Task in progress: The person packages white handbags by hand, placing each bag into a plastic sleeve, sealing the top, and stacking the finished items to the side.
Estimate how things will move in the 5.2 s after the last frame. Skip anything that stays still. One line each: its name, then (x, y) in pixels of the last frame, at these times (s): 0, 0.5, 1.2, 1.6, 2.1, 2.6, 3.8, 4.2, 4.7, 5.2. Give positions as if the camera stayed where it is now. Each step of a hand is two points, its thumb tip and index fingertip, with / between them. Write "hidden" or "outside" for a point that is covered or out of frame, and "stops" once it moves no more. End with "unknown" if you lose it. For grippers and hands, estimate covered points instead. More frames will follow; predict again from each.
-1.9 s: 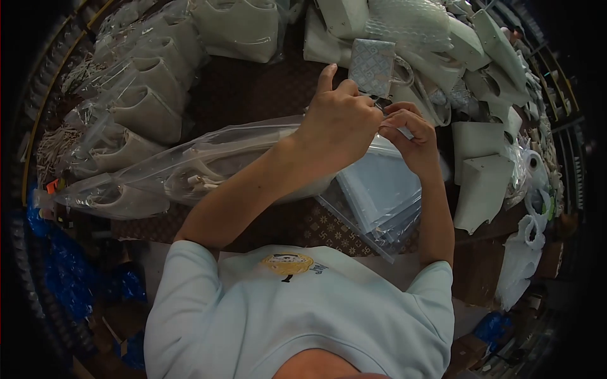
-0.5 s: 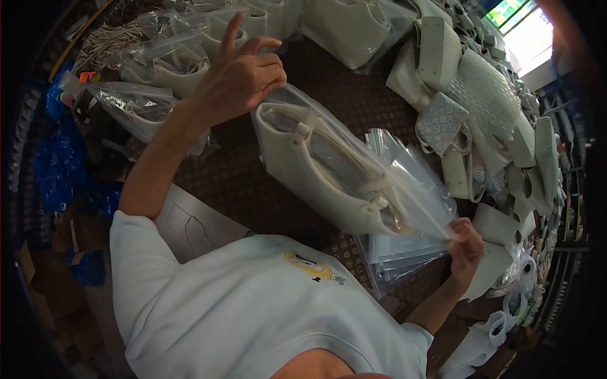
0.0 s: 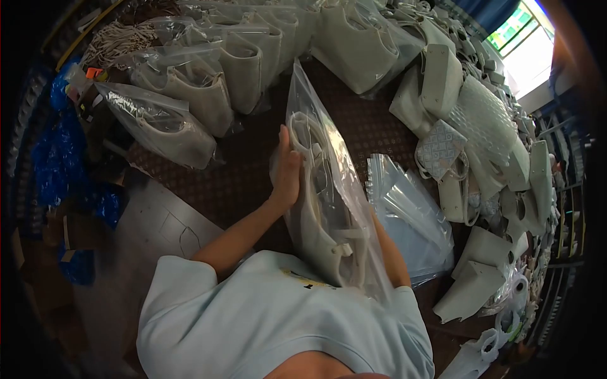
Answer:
white handbag in clear plastic sleeve: (327, 199) (315, 208) (314, 200) (323, 188) (353, 88) (348, 57) stops
white handbag: (469, 290) (469, 290) (469, 290) (469, 290) (469, 290) (469, 290) (505, 272) (410, 206) (327, 191) (319, 209)
left hand: (315, 147)/(296, 110) (325, 125)/(331, 95) (264, 64)/(264, 61) (275, 159)/(278, 160) (334, 86)/(332, 98) (356, 76)/(346, 80) (291, 151)/(292, 148) (321, 155)/(321, 150) (285, 140)/(279, 136) (318, 141)/(309, 143)
right hand: (343, 160)/(319, 161) (323, 145)/(327, 131) (354, 167)/(358, 167) (350, 261)/(368, 234) (375, 126)/(379, 118) (385, 108)/(401, 100) (491, 297)/(487, 297) (396, 240)/(386, 245) (371, 235)/(371, 232) (374, 240)/(382, 238)

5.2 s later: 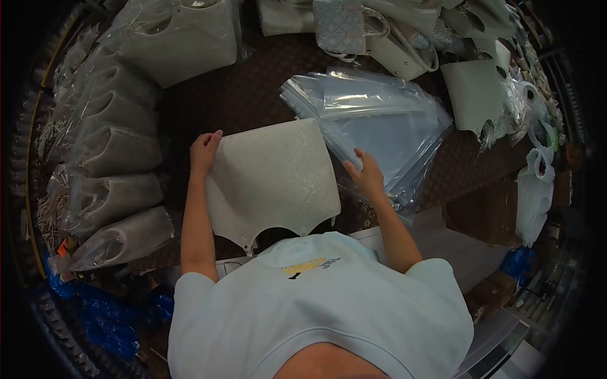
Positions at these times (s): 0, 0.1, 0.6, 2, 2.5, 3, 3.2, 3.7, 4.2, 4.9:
clear plastic sleeve: (375, 128) (374, 128) (362, 126) (286, 152) (257, 158) (259, 152) (252, 154) (247, 158) (243, 159) (242, 156)
left hand: (217, 132)/(216, 138) (217, 135)/(216, 141) (215, 147)/(214, 153) (262, 170)/(236, 149) (249, 143)/(234, 126) (284, 194)/(276, 166) (284, 198)/(279, 176) (272, 197)/(274, 185) (280, 195)/(279, 184) (276, 189)/(275, 188)
right hand: (345, 164)/(353, 154) (347, 154)/(356, 144) (354, 134)/(361, 137) (366, 184)/(363, 184) (305, 183)/(302, 184) (294, 172)/(294, 179) (288, 171)/(291, 179) (284, 177)/(286, 182) stops

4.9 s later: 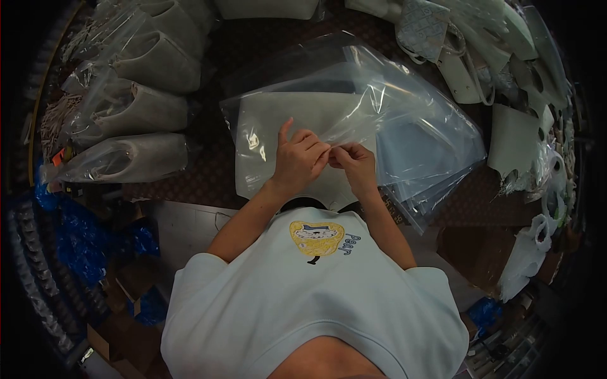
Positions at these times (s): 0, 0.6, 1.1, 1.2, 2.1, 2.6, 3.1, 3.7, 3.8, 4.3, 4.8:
white handbag: (306, 146) (306, 146) (306, 146) (306, 146) (307, 143) (307, 144) (302, 146) (282, 131) (279, 135) (286, 136) (290, 130)
clear plastic sleeve: (308, 106) (310, 114) (310, 94) (313, 78) (296, 56) (297, 75) (300, 128) (286, 108) (285, 113) (292, 115) (288, 110)
left hand: (326, 152)/(326, 151) (314, 149)/(315, 148) (224, 109)/(221, 112) (212, 78)/(213, 83) (239, 93)/(248, 100) (232, 121)/(232, 115) (227, 177)/(228, 174) (117, 114)/(129, 87) (124, 118)/(137, 94) (161, 141)/(160, 122) (128, 147)/(125, 147)
right hand: (337, 146)/(332, 149) (346, 144)/(350, 143) (419, 112)/(424, 114) (428, 88)/(434, 90) (380, 99)/(363, 103) (380, 120)/(377, 116) (378, 168)/(375, 169) (461, 74)/(462, 98) (456, 79)/(459, 100) (442, 130)/(449, 119) (450, 109)/(455, 97)

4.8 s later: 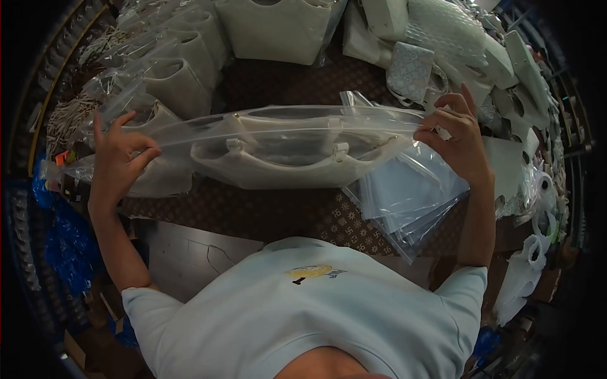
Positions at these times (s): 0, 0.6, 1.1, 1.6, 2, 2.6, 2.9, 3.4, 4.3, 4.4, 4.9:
white handbag: (294, 156) (299, 153) (284, 155) (280, 157) (292, 161) (292, 168) (300, 167) (267, 183) (270, 175) (270, 174) (272, 179)
clear plastic sleeve: (292, 142) (297, 138) (277, 137) (272, 137) (295, 149) (293, 159) (300, 154) (270, 170) (277, 168) (276, 168) (275, 175)
left hand: (155, 152)/(152, 151) (149, 160)/(147, 153) (410, 132)/(410, 117) (405, 126)/(399, 123) (236, 120)/(232, 120) (183, 103)/(167, 80) (240, 128)/(231, 102) (262, 90)/(239, 52) (182, 78)/(180, 75) (181, 80)/(180, 77) (187, 121)/(201, 106)
right hand: (423, 138)/(426, 127) (420, 130)/(426, 125) (422, 130)/(429, 127) (423, 130)/(430, 129) (426, 131)/(432, 132) (418, 151)/(395, 144) (322, 139)/(305, 147) (247, 109)/(249, 71) (274, 122)/(281, 121) (273, 123)/(281, 123) (340, 206)/(335, 179)

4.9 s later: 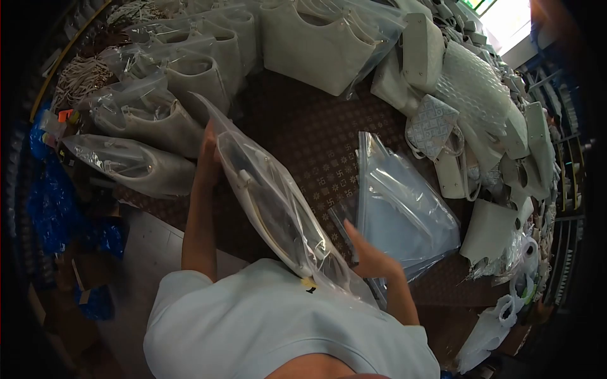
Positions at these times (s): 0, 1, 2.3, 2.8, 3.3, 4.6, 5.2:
white handbag: (280, 213) (317, 75) stops
white handbag: (489, 232) (489, 232) (351, 191) (315, 197) (303, 215) (309, 224) (309, 224)
clear plastic sleeve: (283, 208) (318, 70) stops
clear plastic sleeve: (403, 208) (403, 208) (403, 208) (403, 208) (402, 217) (381, 161) (338, 154)
left hand: (206, 133)/(223, 118) (265, 78)/(249, 68) (288, 164)/(286, 155) (268, 143)/(255, 131) (269, 147)/(261, 147) (317, 136)/(313, 134) (254, 177)/(253, 172)
right hand: (340, 253)/(341, 227) (421, 163)/(436, 160) (320, 252)/(316, 247) (377, 210)/(385, 202) (365, 230)/(375, 224) (377, 241)/(382, 231) (412, 213)/(417, 210)

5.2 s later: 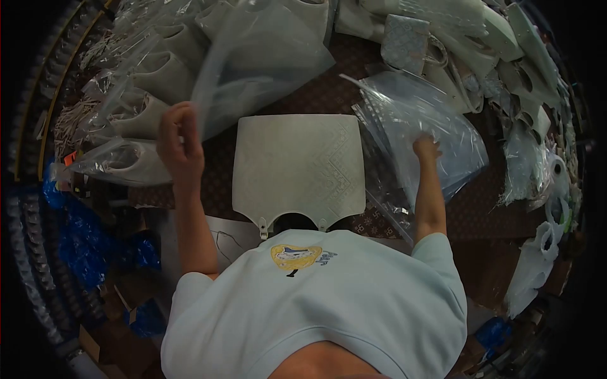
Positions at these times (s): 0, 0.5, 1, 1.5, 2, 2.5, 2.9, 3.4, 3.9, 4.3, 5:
clear plastic sleeve: (261, 66) (307, 146) (306, 153) (291, 145) (291, 145) (281, 147) (277, 146) (275, 145) (280, 147) stops
left hand: (194, 113)/(194, 111) (311, 169)/(307, 159) (289, 110)/(280, 94) (287, 122)/(281, 107) (279, 126)/(273, 109) (274, 127)/(266, 110) unknown
right hand: (415, 136)/(420, 133) (360, 175)/(352, 174) (344, 177)/(350, 162) (404, 150)/(412, 146) (324, 190)/(317, 188) (331, 170)/(329, 167) (314, 179)/(309, 177) (314, 169)/(313, 175) (313, 169)/(317, 179) (312, 174)/(318, 182) (309, 174)/(310, 178)

